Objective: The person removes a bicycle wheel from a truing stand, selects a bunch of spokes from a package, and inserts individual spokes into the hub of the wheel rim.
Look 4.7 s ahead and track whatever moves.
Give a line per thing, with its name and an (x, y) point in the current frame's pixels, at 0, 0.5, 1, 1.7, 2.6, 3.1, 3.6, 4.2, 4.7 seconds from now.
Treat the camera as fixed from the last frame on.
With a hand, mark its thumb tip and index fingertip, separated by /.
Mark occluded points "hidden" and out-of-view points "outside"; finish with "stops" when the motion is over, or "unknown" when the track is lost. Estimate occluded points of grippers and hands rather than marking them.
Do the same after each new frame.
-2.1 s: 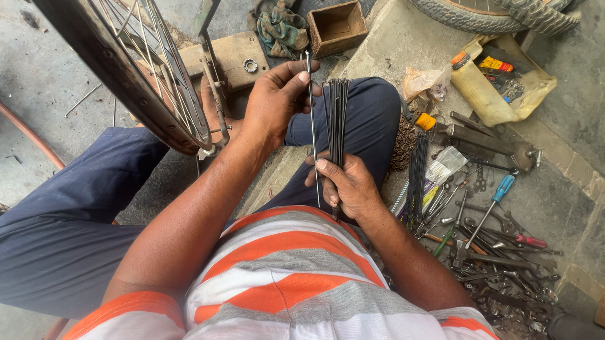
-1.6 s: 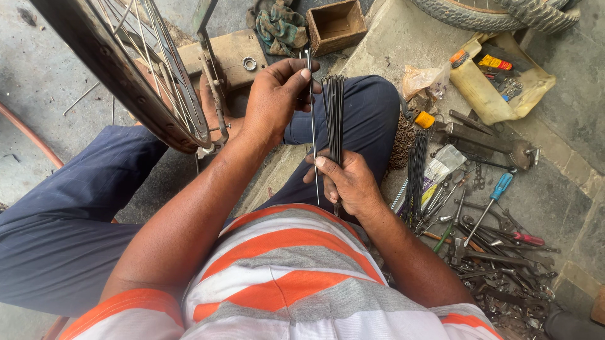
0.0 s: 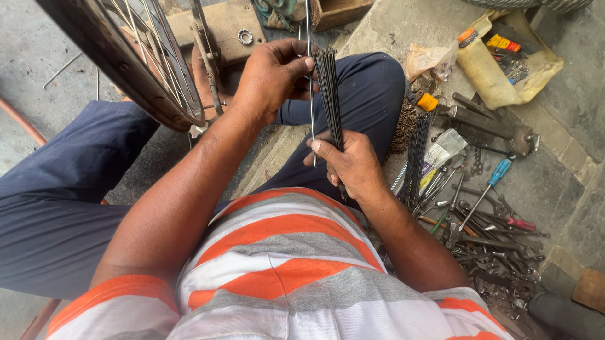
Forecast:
bunch of black spokes: (332, 118) (338, 121) (343, 124) (342, 115) (342, 107) (342, 107) (407, 107) (441, 118) (357, 80)
silver spoke: (311, 83) (313, 78) (315, 80) (310, 81) (315, 77) (315, 77) (314, 79) (331, 96) (313, 68)
left hand: (311, 58)/(317, 53) (311, 62)/(319, 51) (313, 65)/(322, 53) (307, 58)/(314, 51) (313, 74)/(321, 58) (314, 73)/(322, 56) (315, 87)/(321, 72) (330, 105)/(337, 95) (309, 89)/(315, 80)
right hand: (314, 143)/(312, 147) (319, 144)/(316, 146) (322, 146)/(317, 149) (321, 143)/(317, 144) (321, 134)/(318, 137) (320, 134)/(317, 137) (396, 118)/(393, 109) (446, 128)/(430, 111) (355, 97)/(343, 82)

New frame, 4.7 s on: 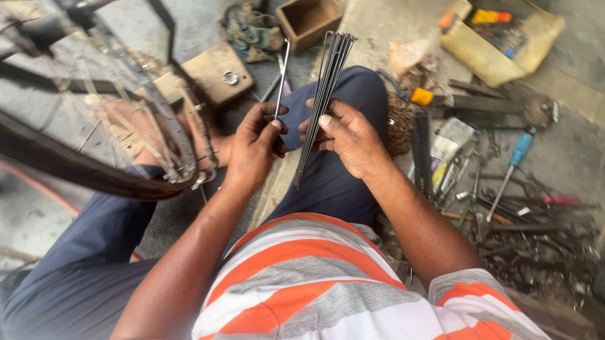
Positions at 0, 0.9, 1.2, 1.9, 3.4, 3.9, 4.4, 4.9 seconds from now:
bunch of black spokes: (321, 102) (207, 77) stops
silver spoke: (279, 102) (232, 138) (270, 120) (426, 187) hidden hidden hidden hidden
single black spoke: (283, 94) (241, 172) (252, 168) (277, 159) (317, 160) (292, 79) (258, 75) (258, 73)
spoked bicycle wheel without tire: (80, 85) (80, 85) (80, 85) (80, 85) (80, 85) (80, 85) (44, 86) (42, 84)
left hand: (279, 122)/(284, 112) (239, 149)/(237, 136) (270, 147)/(269, 135) (279, 154)/(285, 159) (314, 137)/(311, 135) (257, 207)/(257, 204) (182, 200)/(187, 196) (175, 184)/(182, 181)
right hand: (323, 118)/(310, 107) (231, 57)/(233, 69) (264, 118)/(269, 119) (431, 168)/(434, 168) (319, 160)/(317, 158) (291, 95)/(292, 89) (260, 108)/(255, 100) (260, 102)/(254, 96)

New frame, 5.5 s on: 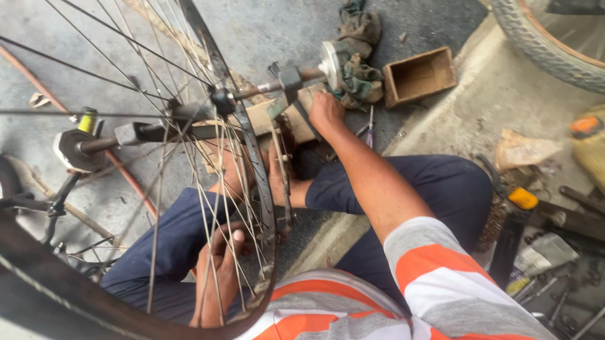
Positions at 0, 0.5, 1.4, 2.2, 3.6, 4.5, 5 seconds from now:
bunch of black spokes: (298, 106) (311, 98) (420, 297) (389, 302) (361, 129) (367, 130) (373, 130)
spoked bicycle wheel without tire: (170, 127) (166, 127) (178, 145) (178, 145) (178, 145) (233, 104) (148, 148)
left hand: (240, 231)/(246, 227) (250, 246)/(250, 246) (354, 252)/(358, 227) (346, 241)/(348, 238) (331, 263)/(334, 250) (236, 243)/(241, 229) (218, 236)/(219, 191)
right hand: (316, 103)/(315, 97) (310, 105)/(318, 101) (403, 219)/(402, 212) (390, 223)/(387, 221) (339, 81)/(340, 81) (331, 75)/(330, 77) (312, 80)/(312, 78)

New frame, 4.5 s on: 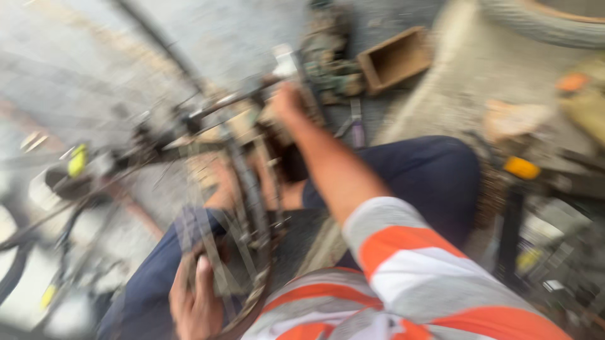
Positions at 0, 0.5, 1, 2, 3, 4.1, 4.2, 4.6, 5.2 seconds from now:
single black spoke: hidden (254, 103) (333, 49) (335, 74) (221, 126) (212, 121) (209, 122) (191, 121) (145, 126)
spoked bicycle wheel without tire: (161, 137) (81, 194) (88, 184) (102, 175) (108, 177) (104, 173) (103, 174) (102, 166) (103, 156)
left hand: (202, 262)/(208, 249) (169, 258)/(174, 218) (181, 240)/(171, 200) (205, 240)/(187, 201) (203, 243)/(183, 199) (104, 197)/(96, 168) (99, 180)/(95, 156) (102, 164)/(114, 147) (3, 175)/(4, 172)
right hand: (275, 85)/(276, 88) (251, 95)/(251, 93) (330, 50)/(328, 46) (323, 76)/(320, 73) (250, 116)/(250, 113) (221, 114)/(209, 121) (214, 115)/(202, 123) (196, 115)/(186, 128) (166, 157)/(175, 142)

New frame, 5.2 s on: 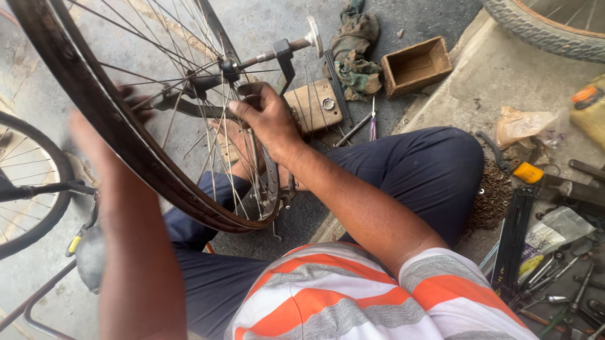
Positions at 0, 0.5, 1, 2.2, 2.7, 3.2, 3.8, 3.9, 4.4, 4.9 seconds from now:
single black spoke: (222, 76) (195, 62) (156, 43) (176, 64) (181, 57) (181, 68) (181, 84) hidden hidden hidden
spoked bicycle wheel without tire: (184, 93) (183, 98) (170, 104) (163, 112) (169, 119) (169, 126) (163, 126) (165, 125) (156, 139) (165, 136)
left hand: (111, 88)/(111, 86) (9, 33)/(44, 36) (76, 82)/(49, 39) (156, 157)/(96, 123) (138, 170)/(96, 113) (104, 75)/(96, 8) (108, 88)/(83, 19) (110, 90)/(87, 22) (110, 115)/(93, 53) (123, 114)/(97, 58)
right hand: (233, 106)/(240, 97) (252, 82)/(253, 79) (188, 50)/(182, 38) (184, 56)/(174, 49) (193, 59)/(183, 49) (186, 79)/(202, 86) (179, 94)/(196, 99) (173, 86)/(183, 90) (167, 101)/(188, 110) (174, 111)/(181, 113)

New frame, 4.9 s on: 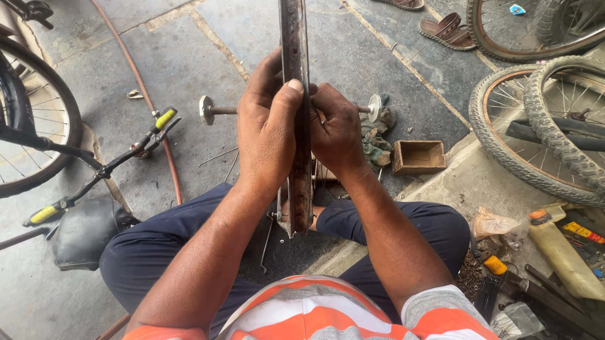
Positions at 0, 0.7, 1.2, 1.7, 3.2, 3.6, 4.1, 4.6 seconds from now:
single black spoke: hidden hidden hidden (299, 82) (303, 106) (316, 123) (315, 125) (304, 124)
spoked bicycle wheel without tire: (300, 111) (297, 111) (293, 111) (289, 118) (313, 104) (321, 108) (320, 107) (297, 105)
left hand: (292, 86)/(287, 46) (292, 94)/(288, 55) (266, 74)/(242, 35) (275, 68)/(238, 24) (289, 67)/(243, 11) (297, 75)/(264, 15) (305, 47)/outside (305, 166)/(301, 141)
right hand: (300, 99)/(296, 103) (308, 89)/(300, 87) (300, 83)/(293, 74) (300, 88)/(293, 82) (311, 117)/(318, 117) (320, 131)/(327, 130) (320, 133)/(327, 131) (299, 134)/(303, 132)

